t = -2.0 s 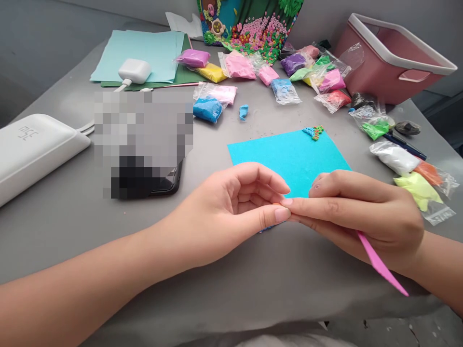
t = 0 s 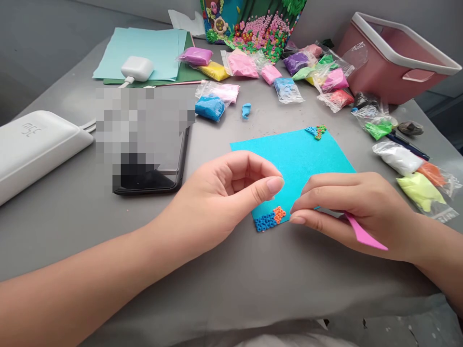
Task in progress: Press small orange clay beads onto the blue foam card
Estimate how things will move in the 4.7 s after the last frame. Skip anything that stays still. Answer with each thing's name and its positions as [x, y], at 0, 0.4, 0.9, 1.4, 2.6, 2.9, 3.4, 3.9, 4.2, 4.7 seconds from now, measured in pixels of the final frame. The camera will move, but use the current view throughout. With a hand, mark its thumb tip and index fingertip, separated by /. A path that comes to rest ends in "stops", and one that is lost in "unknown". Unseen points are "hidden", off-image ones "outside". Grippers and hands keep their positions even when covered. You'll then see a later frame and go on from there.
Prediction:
pink plastic sculpting tool: [354, 224] [340, 226] [336, 224] [335, 226] [338, 194] [337, 196] [333, 202] [380, 187] [386, 245] [397, 245]
left hand: [290, 194]/[280, 187] [289, 193]/[279, 187] [289, 194]/[279, 188] [292, 194]/[281, 192] [298, 199]/[286, 204] [299, 194]/[286, 202] [301, 194]/[286, 201] [294, 202]/[286, 190] [302, 216]/[288, 179] [302, 209]/[289, 187]
right hand: [297, 216]/[295, 220] [294, 222]/[288, 226] [292, 224]/[281, 221] [293, 216]/[285, 226] [308, 200]/[311, 220] [313, 206]/[311, 223] [312, 212]/[312, 227] [333, 165]/[303, 180] [305, 210]/[284, 216] [304, 210]/[288, 212]

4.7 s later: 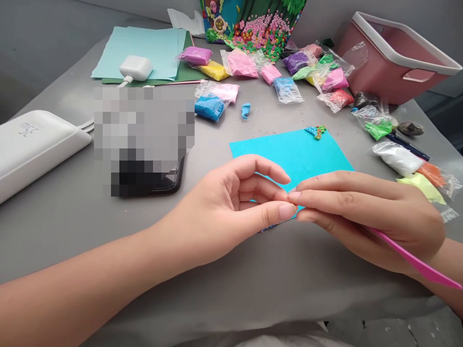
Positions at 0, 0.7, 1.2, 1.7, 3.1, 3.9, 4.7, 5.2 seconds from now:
pink plastic sculpting tool: [398, 249] [373, 202] [354, 210] [351, 219] [334, 231] hidden [344, 208] [367, 165]
left hand: [301, 211]/[289, 189] [297, 189]/[286, 195] [288, 176]/[287, 176] [285, 166]/[285, 180] [293, 180]/[287, 200] [296, 184]/[289, 205] [296, 185]/[290, 204] [300, 188]/[290, 206]
right hand: [304, 212]/[287, 215] [313, 188]/[312, 200] [298, 208]/[297, 213] [294, 219]/[293, 222] [291, 222]/[280, 226] unknown

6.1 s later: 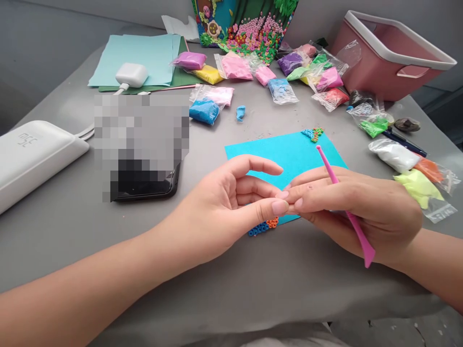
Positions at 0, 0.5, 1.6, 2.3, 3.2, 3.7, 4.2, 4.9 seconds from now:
pink plastic sculpting tool: [344, 202] [346, 198] [331, 189] [320, 197] [300, 204] [299, 204] [332, 219] [325, 218]
small lump of orange clay: [278, 200] [284, 196] [274, 191] hidden [267, 186] [267, 187] [269, 190] [269, 192]
tiny orange clay bead: hidden hidden [277, 193] [279, 199] hidden hidden [273, 211] [271, 212]
left hand: [295, 206]/[280, 177] [292, 202]/[280, 177] [287, 194]/[274, 182] [280, 178]/[271, 178] [283, 179]/[270, 179] [283, 177]/[270, 179] [277, 181]/[270, 182] [282, 191]/[272, 187]
right hand: [299, 206]/[296, 223] [295, 210]/[297, 212] [290, 204]/[289, 204] [286, 201]/[286, 202] [286, 205]/[275, 218] [287, 205]/[271, 216] [291, 220]/[308, 233] [288, 226]/[302, 237]

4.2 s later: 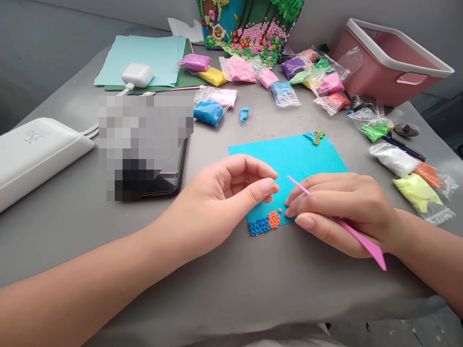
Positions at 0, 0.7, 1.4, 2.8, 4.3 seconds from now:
pink plastic sculpting tool: [336, 219] [330, 218] [338, 212] [339, 209] [361, 213]
small lump of orange clay: [276, 190] [276, 192] [277, 193] [279, 195] [293, 208]
left hand: [284, 182]/[277, 182] [288, 191]/[278, 187] [290, 188]/[277, 187] [291, 188]/[280, 188] [301, 212]/[287, 194]
right hand: [296, 220]/[312, 233] [294, 225]/[306, 237] [307, 214]/[297, 226] [309, 209]/[307, 220] [295, 212]/[304, 213]

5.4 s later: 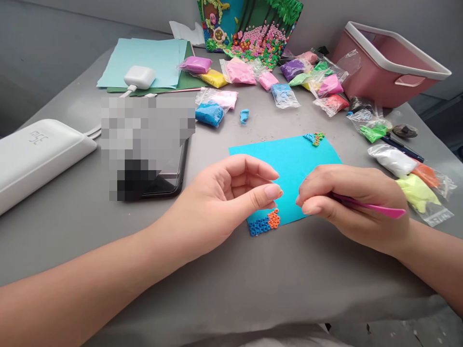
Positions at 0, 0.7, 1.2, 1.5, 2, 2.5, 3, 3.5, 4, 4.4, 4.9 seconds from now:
pink plastic sculpting tool: [354, 202] [344, 214] [340, 228] [337, 225] [336, 227] [350, 236] [364, 207] [335, 204] [333, 209] [348, 188] [378, 232]
left hand: [292, 201]/[276, 184] [288, 197]/[273, 181] [291, 200]/[277, 181] [285, 202]/[275, 180] [290, 195]/[278, 183] [292, 194]/[279, 184] [290, 193]/[277, 186] [293, 193]/[276, 185] [294, 192]/[278, 186] [292, 201]/[277, 188] [296, 214]/[281, 192]
right hand: [294, 207]/[301, 214] [293, 205]/[289, 209] [298, 212]/[278, 224] [293, 214]/[277, 218] [294, 212]/[279, 223] [300, 216]/[281, 225] [375, 176]/[301, 209] [314, 210]/[311, 229] [312, 214]/[308, 231] [330, 177]/[320, 186] [298, 208]/[282, 215]

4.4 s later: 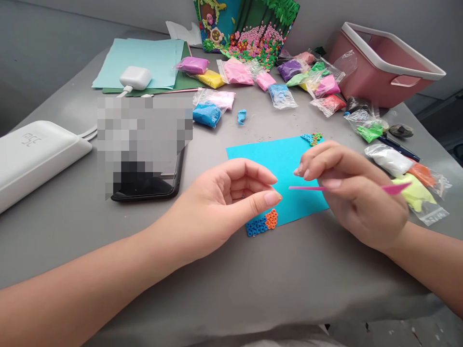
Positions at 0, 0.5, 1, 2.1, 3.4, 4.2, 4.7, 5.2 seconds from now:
pink plastic sculpting tool: [344, 189] [373, 233] [362, 225] [335, 219] [326, 223] [332, 198] [327, 201] [348, 189]
left hand: [288, 202]/[274, 190] [292, 216]/[277, 193] [289, 217]/[280, 191] [288, 196]/[270, 183] [282, 206]/[270, 187] stops
right hand: [326, 178]/[316, 187] [294, 209]/[278, 217] [288, 213]/[281, 213] [285, 216]/[291, 219] [289, 208]/[278, 214] [309, 203]/[305, 220] [306, 205]/[299, 221] [320, 174]/[305, 184]

